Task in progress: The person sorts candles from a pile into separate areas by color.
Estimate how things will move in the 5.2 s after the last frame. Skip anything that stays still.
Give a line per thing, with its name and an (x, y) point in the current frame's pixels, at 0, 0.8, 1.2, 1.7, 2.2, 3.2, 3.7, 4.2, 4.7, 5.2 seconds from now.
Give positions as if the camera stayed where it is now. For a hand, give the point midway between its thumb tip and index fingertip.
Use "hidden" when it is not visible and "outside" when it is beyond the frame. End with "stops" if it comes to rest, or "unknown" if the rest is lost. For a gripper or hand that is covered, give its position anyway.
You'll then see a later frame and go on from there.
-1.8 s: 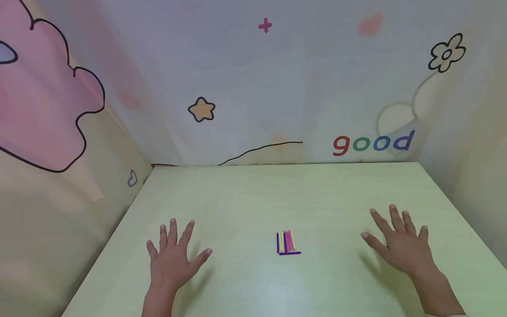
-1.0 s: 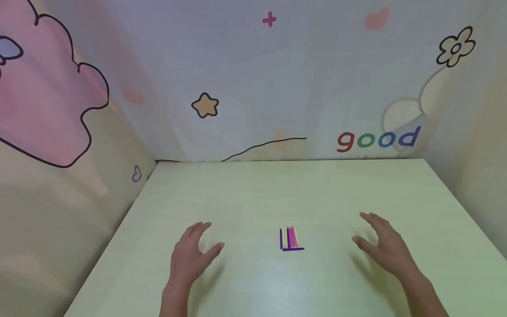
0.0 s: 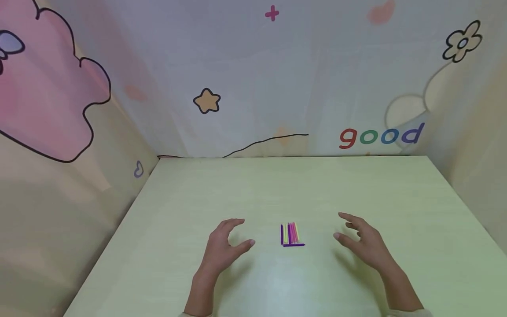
left hand: (252, 226) (265, 225) (268, 224) (275, 225) (279, 223) (281, 227) stops
right hand: (334, 219) (318, 222) (311, 224) (302, 227) (299, 229) (300, 234) (301, 236) (300, 233) stops

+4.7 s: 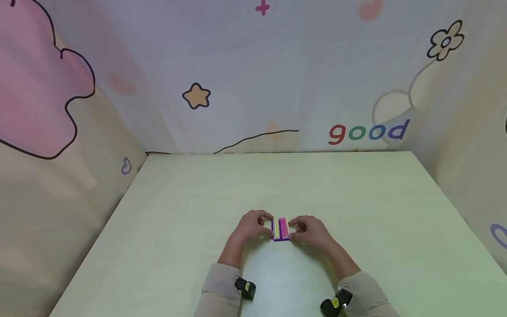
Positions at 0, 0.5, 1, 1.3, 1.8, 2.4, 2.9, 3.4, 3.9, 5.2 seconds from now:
purple candle: (273, 229) (271, 229) (268, 229) (267, 233) (271, 237) (272, 236) (270, 230) (270, 220) (269, 214) (277, 194)
left hand: (275, 222) (273, 221) (270, 221) (265, 223) (265, 227) (264, 226) (263, 223) (262, 215) (262, 208) (271, 191)

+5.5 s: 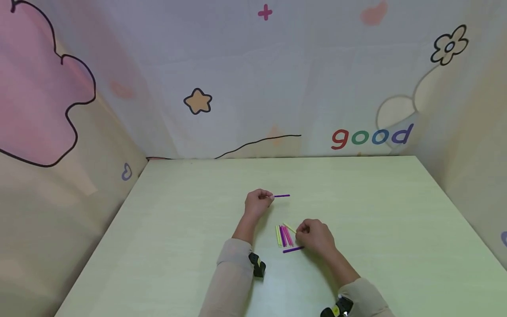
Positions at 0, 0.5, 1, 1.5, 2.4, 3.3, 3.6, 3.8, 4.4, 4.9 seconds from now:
left hand: (274, 193) (275, 192) (274, 195) (274, 197) (277, 200) (276, 211) (279, 221) (278, 224) (282, 237) (282, 239)

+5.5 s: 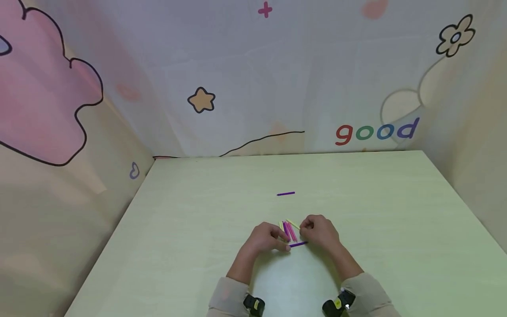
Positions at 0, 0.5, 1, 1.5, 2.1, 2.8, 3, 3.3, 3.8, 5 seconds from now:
purple candle: (298, 245) (297, 245) (298, 246) (298, 246) (298, 246) (298, 247) (298, 247) (297, 247) (298, 247) (290, 234)
yellow candle: (294, 225) (294, 225) (294, 224) (300, 220) (328, 212) (346, 216) stops
left hand: (288, 239) (289, 242) (289, 242) (289, 242) (289, 242) (288, 242) (288, 242) (287, 242) (287, 242) (280, 230)
right hand: (302, 225) (301, 225) (304, 225) (308, 221) (334, 214) (351, 218) (351, 219) (351, 219) (348, 214) (321, 223)

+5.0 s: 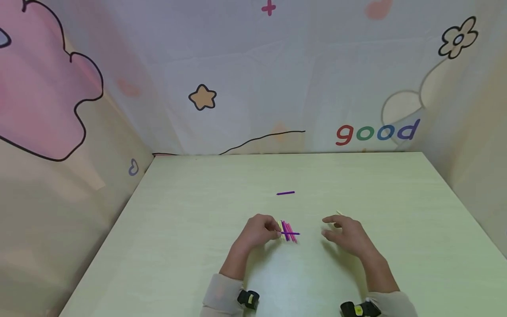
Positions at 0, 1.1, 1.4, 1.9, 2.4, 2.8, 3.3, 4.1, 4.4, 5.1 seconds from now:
purple candle: (290, 233) (277, 209) (275, 204) (276, 198) (274, 194) stops
left hand: (280, 229) (269, 206) (268, 202) (269, 197) (268, 194) (267, 193) (268, 192) (269, 194) (269, 194) (268, 200)
right hand: (321, 222) (304, 225) (298, 225) (295, 226) stops

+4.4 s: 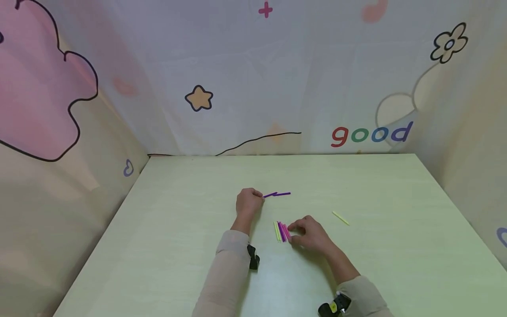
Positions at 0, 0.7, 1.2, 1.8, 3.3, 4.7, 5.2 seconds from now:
left hand: (265, 195) (264, 201) (267, 207) (274, 215) (278, 228) stops

